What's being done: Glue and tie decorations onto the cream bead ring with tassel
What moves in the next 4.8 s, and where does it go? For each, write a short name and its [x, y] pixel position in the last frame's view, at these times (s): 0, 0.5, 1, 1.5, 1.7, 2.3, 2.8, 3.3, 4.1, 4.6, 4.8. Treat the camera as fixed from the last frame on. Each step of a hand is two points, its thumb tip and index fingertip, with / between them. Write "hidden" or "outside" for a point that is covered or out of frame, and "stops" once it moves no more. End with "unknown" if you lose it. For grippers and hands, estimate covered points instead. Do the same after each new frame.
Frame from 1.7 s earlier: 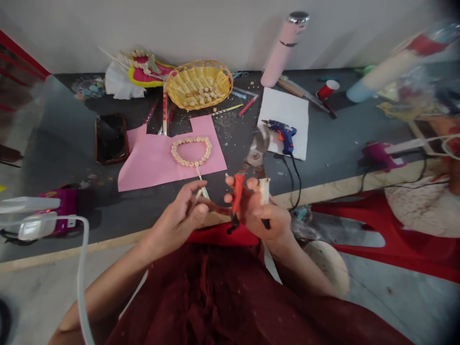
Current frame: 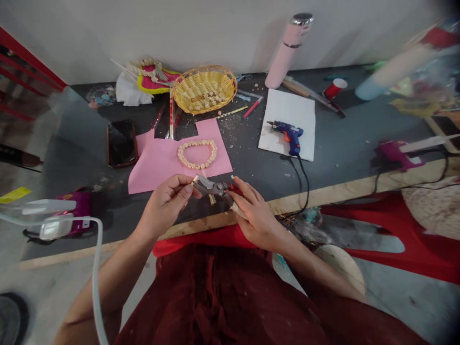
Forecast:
pruning shears with red and cream handles: [220, 191] [224, 188] [226, 187] [226, 186] [227, 188] [230, 189] [230, 185] [233, 185] [241, 180] [235, 183] [236, 187]
thin cream wooden stick: [195, 180] [202, 185] [209, 189] [203, 187] [203, 189] [206, 190] [207, 187] [210, 188] [216, 184] stops
left hand: [194, 185]/[196, 185] [208, 190]/[210, 195] [210, 187]/[212, 197] [212, 189]/[214, 194] [214, 192]/[215, 196] [215, 194]/[218, 197] [213, 191]/[219, 192] [219, 190]/[222, 196] [218, 189]/[221, 183] [219, 191]/[221, 196] [216, 190]/[219, 195]
right hand: [240, 213]/[226, 193] [240, 212]/[227, 193] [237, 208]/[228, 177] [242, 208]/[229, 174] [244, 208]/[229, 175] [247, 208]/[233, 176] [246, 206]/[232, 177] [248, 205]/[236, 174] [249, 198]/[241, 171] [249, 203]/[235, 178] [247, 203]/[233, 183]

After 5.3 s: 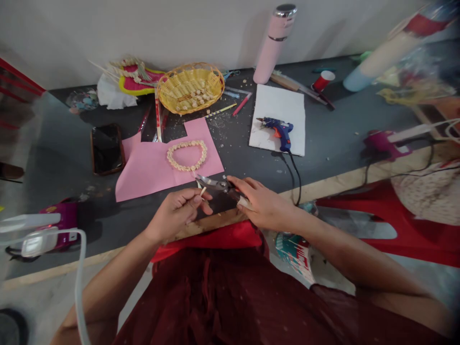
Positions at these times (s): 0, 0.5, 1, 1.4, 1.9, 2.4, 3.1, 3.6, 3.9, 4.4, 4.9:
pruning shears with red and cream handles: [226, 188] [225, 186] [227, 189] [225, 190] [235, 194] [239, 165] [242, 167] stops
thin cream wooden stick: [202, 192] [202, 190] [204, 193] [197, 203] [198, 191] [185, 197] [175, 188] [172, 185] [188, 182] [196, 190] [197, 192]
left hand: [205, 196]/[210, 199] [206, 195]/[211, 196] [208, 197]/[213, 200] [208, 197]/[215, 202] [200, 191]/[208, 196] [194, 191]/[200, 188] [184, 179]/[187, 173] [180, 177]/[183, 173] [189, 184]/[194, 179] [198, 192]/[201, 191] [198, 196]/[200, 196]
right hand: [238, 204]/[227, 179] [239, 201]/[226, 178] [241, 205]/[229, 181] [238, 208]/[224, 180] [236, 203]/[219, 184] [241, 180]/[242, 157] [201, 134]/[197, 136] [200, 131]/[196, 135] [202, 171]/[199, 174] [205, 188]/[205, 185] [204, 190]/[204, 188]

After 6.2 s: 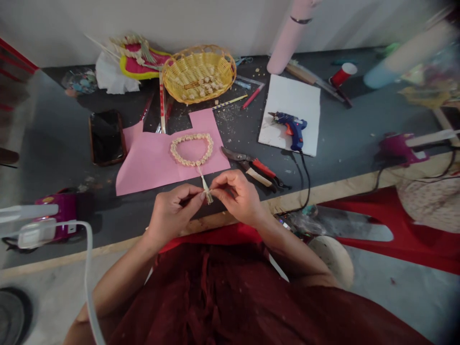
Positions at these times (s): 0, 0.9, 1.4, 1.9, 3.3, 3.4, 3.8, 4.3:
pruning shears with red and cream handles: [252, 167] [250, 164] [269, 157] [226, 175] stops
thin cream wooden stick: [203, 192] [206, 185] [202, 179] [192, 169] [198, 179] [200, 181] stops
left hand: [202, 195]/[205, 196] [206, 189]/[208, 192] [203, 182]/[204, 186] [194, 170]/[196, 173] [206, 180]/[207, 186] [208, 183]/[208, 183] [208, 185]/[209, 192] [208, 184]/[209, 186]
right hand: [215, 187]/[216, 184] [253, 179]/[256, 173] [258, 185]/[261, 180] [241, 194]/[229, 180] [237, 194]/[227, 170] [238, 193]/[229, 170] stops

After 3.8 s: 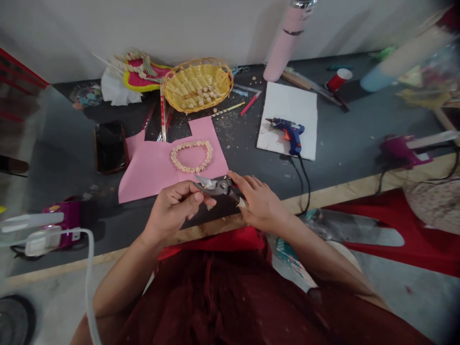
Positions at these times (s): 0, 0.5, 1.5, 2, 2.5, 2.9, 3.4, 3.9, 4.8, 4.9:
pruning shears with red and cream handles: [224, 187] [224, 184] [226, 185] [226, 193] [231, 184] [249, 161] stops
thin cream wooden stick: [198, 191] [199, 188] [201, 189] [200, 201] [207, 195] [195, 192] [151, 199] [142, 201] [153, 200] [158, 201]
left hand: [206, 193]/[207, 199] [206, 191]/[208, 193] [208, 195]/[210, 193] [203, 204]/[209, 209] [210, 198]/[215, 198] [197, 193]/[202, 192] [158, 172]/[163, 169] [150, 174]/[159, 173] [162, 177]/[171, 175] [168, 180]/[177, 177]
right hand: [240, 202]/[228, 173] [240, 198]/[228, 176] [242, 199]/[231, 178] [244, 203]/[229, 176] [242, 195]/[234, 178] [247, 175]/[255, 153] [205, 141]/[204, 142] [175, 145]/[178, 137] [221, 161]/[223, 165] [228, 170]/[229, 175]

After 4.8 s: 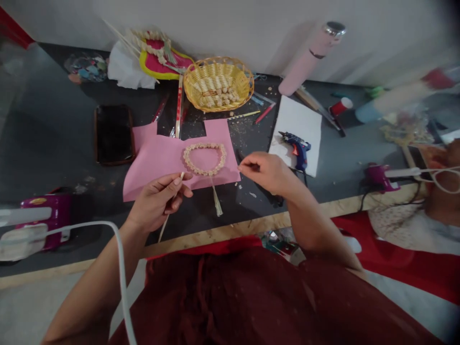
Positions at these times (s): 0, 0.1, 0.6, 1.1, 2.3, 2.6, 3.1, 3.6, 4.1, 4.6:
pruning shears with red and cream handles: [259, 180] [259, 180] [259, 180] [259, 180] [259, 180] [259, 180] [259, 180] [259, 180] [263, 170] [270, 183]
thin cream wooden stick: [172, 204] [178, 205] [191, 210] [215, 198] [230, 207] [233, 210] [224, 205] [219, 204] [223, 204] [220, 195]
left hand: [185, 180]/[191, 177] [192, 185]/[196, 180] [211, 195]/[208, 188] [221, 201]/[219, 196] [234, 209]/[234, 207] [236, 213]/[235, 216] [226, 207]/[226, 208] [222, 206]/[219, 209] [227, 205]/[226, 210] [222, 197]/[221, 198]
right hand: [241, 168]/[241, 173] [245, 178]/[244, 183] [251, 181]/[246, 182] [240, 184]/[239, 184] [238, 207]/[237, 207] [239, 213]/[241, 212] [237, 198]/[236, 198] [258, 181]/[253, 180] [263, 179]/[268, 182] [271, 206]/[269, 196]

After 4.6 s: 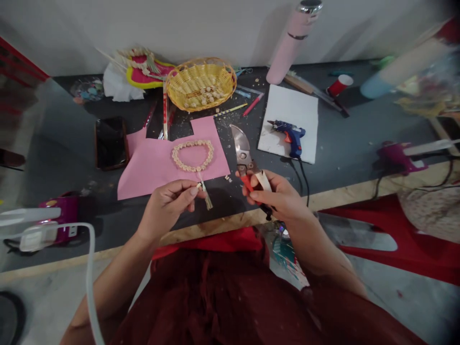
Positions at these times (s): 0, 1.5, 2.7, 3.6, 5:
pruning shears with red and cream handles: [249, 171] [220, 183] [223, 184] stops
left hand: [198, 188]/[201, 190] [199, 185]/[205, 191] [204, 192]/[210, 193] [205, 193]/[213, 194] [202, 190]/[208, 190]
right hand: [249, 194]/[250, 184] [237, 203]/[225, 189] [237, 201]/[228, 171] [237, 201]/[228, 173] [240, 198]/[229, 173]

